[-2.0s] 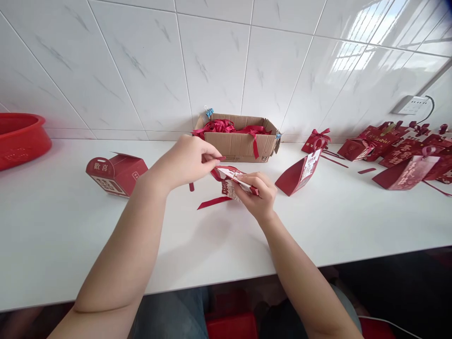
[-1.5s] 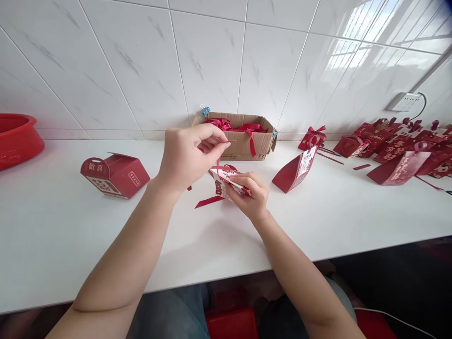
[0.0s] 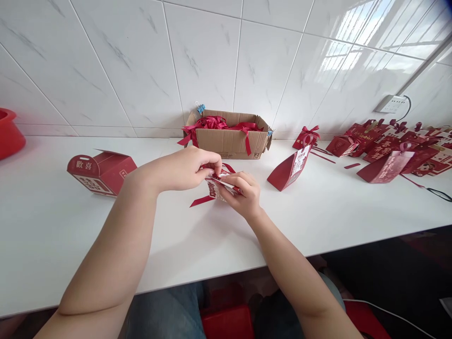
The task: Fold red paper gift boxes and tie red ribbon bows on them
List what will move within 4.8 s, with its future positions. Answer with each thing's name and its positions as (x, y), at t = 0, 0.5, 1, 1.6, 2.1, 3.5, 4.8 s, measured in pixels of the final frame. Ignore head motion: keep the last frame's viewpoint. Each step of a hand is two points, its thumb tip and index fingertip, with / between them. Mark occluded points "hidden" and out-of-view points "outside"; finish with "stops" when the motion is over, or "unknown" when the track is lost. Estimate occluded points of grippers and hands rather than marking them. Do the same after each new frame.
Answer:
red triangular gift box with white printed flap: (220, 186) (224, 186) (221, 187) (222, 185) (225, 185) (217, 193) (207, 210)
left hand: (212, 174)/(216, 180) (215, 184)/(216, 180) (216, 175)/(220, 179) (218, 175)/(221, 179) (223, 172)/(224, 175) (221, 173)/(227, 170) (222, 170)/(223, 169)
right hand: (219, 183)/(219, 182) (223, 181)/(220, 172) (223, 179)/(221, 174) (222, 180)/(221, 175) (226, 176)/(222, 171) (228, 176)/(230, 177) (221, 182)/(227, 178)

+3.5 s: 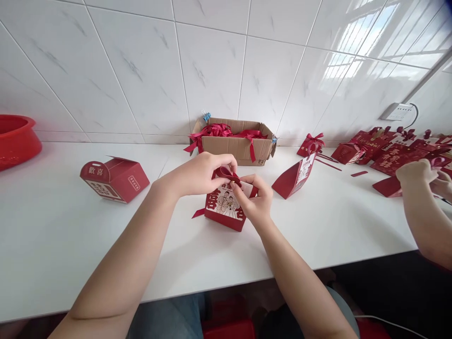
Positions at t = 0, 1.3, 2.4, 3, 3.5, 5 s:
red triangular gift box with white printed flap: (227, 202) (218, 219) (284, 198) (290, 168) (283, 170) (283, 170)
red square gift box with rounded flaps: (114, 180) (114, 180) (114, 180) (115, 180) (177, 187) (205, 209)
long red satin ribbon: (199, 213) (199, 213) (199, 213) (199, 213) (230, 190) (223, 190)
left hand: (229, 180)/(235, 178) (231, 178)/(231, 176) (134, 167)/(91, 152) (140, 174)/(82, 167) (192, 192)/(164, 161) (208, 224)/(203, 179)
right hand: (235, 184)/(238, 185) (229, 190)/(234, 185) (279, 216)/(301, 195) (277, 173)/(302, 159) (209, 216)/(211, 218) (229, 196)/(230, 198)

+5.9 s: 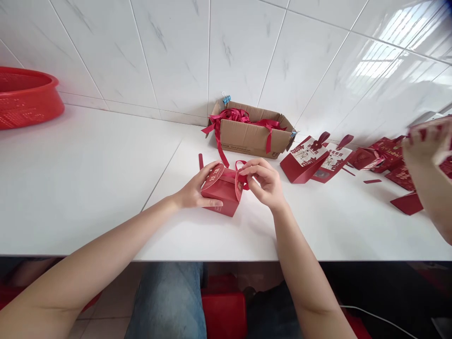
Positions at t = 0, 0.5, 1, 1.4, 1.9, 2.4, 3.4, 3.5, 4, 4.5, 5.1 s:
red square gift box with rounded flaps: (222, 189) (224, 194) (225, 205) (226, 205) (226, 205) (225, 206) (229, 206) stops
long red satin ribbon: (242, 172) (246, 178) (239, 189) (240, 183) (239, 193) (239, 193) (236, 194) (235, 191) (222, 152) (222, 135) (230, 142)
left hand: (221, 205)/(223, 162) (219, 211)/(228, 164) (215, 223)/(233, 173) (219, 191)/(221, 179) (214, 172)/(214, 175) (215, 172)/(214, 174) (223, 167)/(219, 177) (224, 171)/(217, 177) (225, 117)/(219, 118) (224, 64)/(215, 59) (221, 54)/(215, 19)
right hand: (248, 177)/(241, 178) (240, 181)/(239, 169) (242, 196)/(234, 196) (252, 179)/(240, 170) (243, 177)/(228, 181) (241, 178)/(226, 179) (240, 179)/(226, 179) (239, 179)/(225, 179) (259, 176)/(233, 160) (246, 183)/(231, 163) (240, 188)/(237, 177)

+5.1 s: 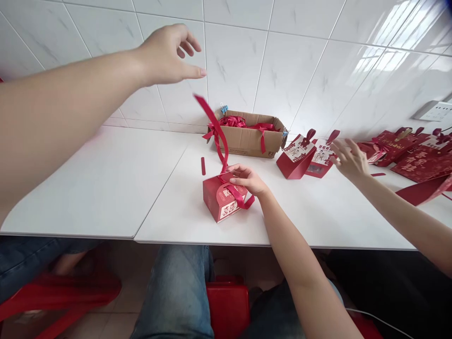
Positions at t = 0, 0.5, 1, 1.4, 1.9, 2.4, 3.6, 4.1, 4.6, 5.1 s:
red square gift box with rounded flaps: (224, 196) (215, 185) stops
long red satin ribbon: (221, 143) (221, 143) (193, 186) (195, 178) (192, 172) (210, 125) (224, 123) (232, 118) (235, 117) (237, 126)
left hand: (206, 79)/(201, 55) (214, 209)/(211, 199) (176, 193)/(183, 188) (148, 208)/(152, 191) (146, 164)/(147, 172) (197, 78)/(194, 76) (227, 82)/(223, 84) (239, 84)/(232, 77) (240, 87)/(239, 65) (236, 102)/(232, 97)
right hand: (231, 182)/(229, 172) (228, 186)/(230, 177) (252, 184)/(248, 187) (256, 176)/(255, 176) (266, 163)/(265, 165) (261, 99)/(265, 104) (242, 81)/(240, 87) (224, 85)/(226, 96) (232, 57)/(231, 89) (231, 80)/(227, 93)

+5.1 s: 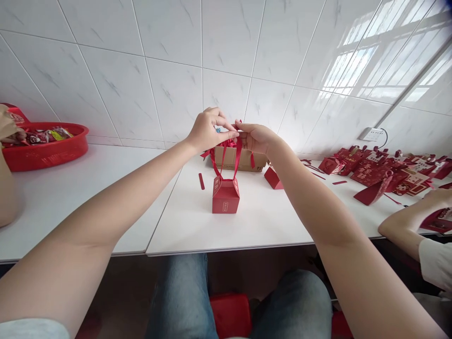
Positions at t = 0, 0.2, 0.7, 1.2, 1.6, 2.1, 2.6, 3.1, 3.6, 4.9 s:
long red satin ribbon: (234, 149) (236, 148) (234, 151) (232, 154) (233, 155) (232, 158) (228, 184) (226, 182) (228, 184) (227, 188)
left hand: (238, 136)/(235, 133) (234, 144)/(233, 144) (233, 129)/(231, 137) (245, 127)/(244, 136) (243, 130)/(242, 134) (214, 147)/(213, 150) (184, 181)/(180, 180) (223, 184)/(225, 183) (221, 185)/(221, 186) (212, 185)/(212, 188)
right hand: (233, 121)/(231, 129) (233, 125)/(232, 132) (233, 134)/(241, 142) (238, 140)/(237, 151) (238, 138)/(235, 148) (255, 160)/(252, 166) (281, 179)/(278, 179) (237, 186)/(233, 182) (238, 187)/(232, 186) (244, 189)/(236, 189)

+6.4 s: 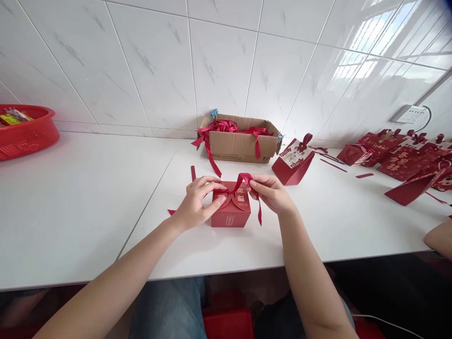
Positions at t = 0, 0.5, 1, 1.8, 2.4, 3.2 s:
long red satin ribbon: (242, 182) (241, 184) (237, 185) (238, 188) (236, 185) (232, 194)
left hand: (224, 197)/(226, 191) (242, 175)/(237, 182) (232, 171)/(230, 179) (243, 176)/(239, 180) (234, 171)/(230, 178) (227, 191)/(221, 193)
right hand: (250, 183)/(241, 181) (243, 186)/(234, 178) (243, 185)/(244, 189) (237, 192)/(234, 183) (234, 189)/(231, 189) (236, 198)/(237, 204)

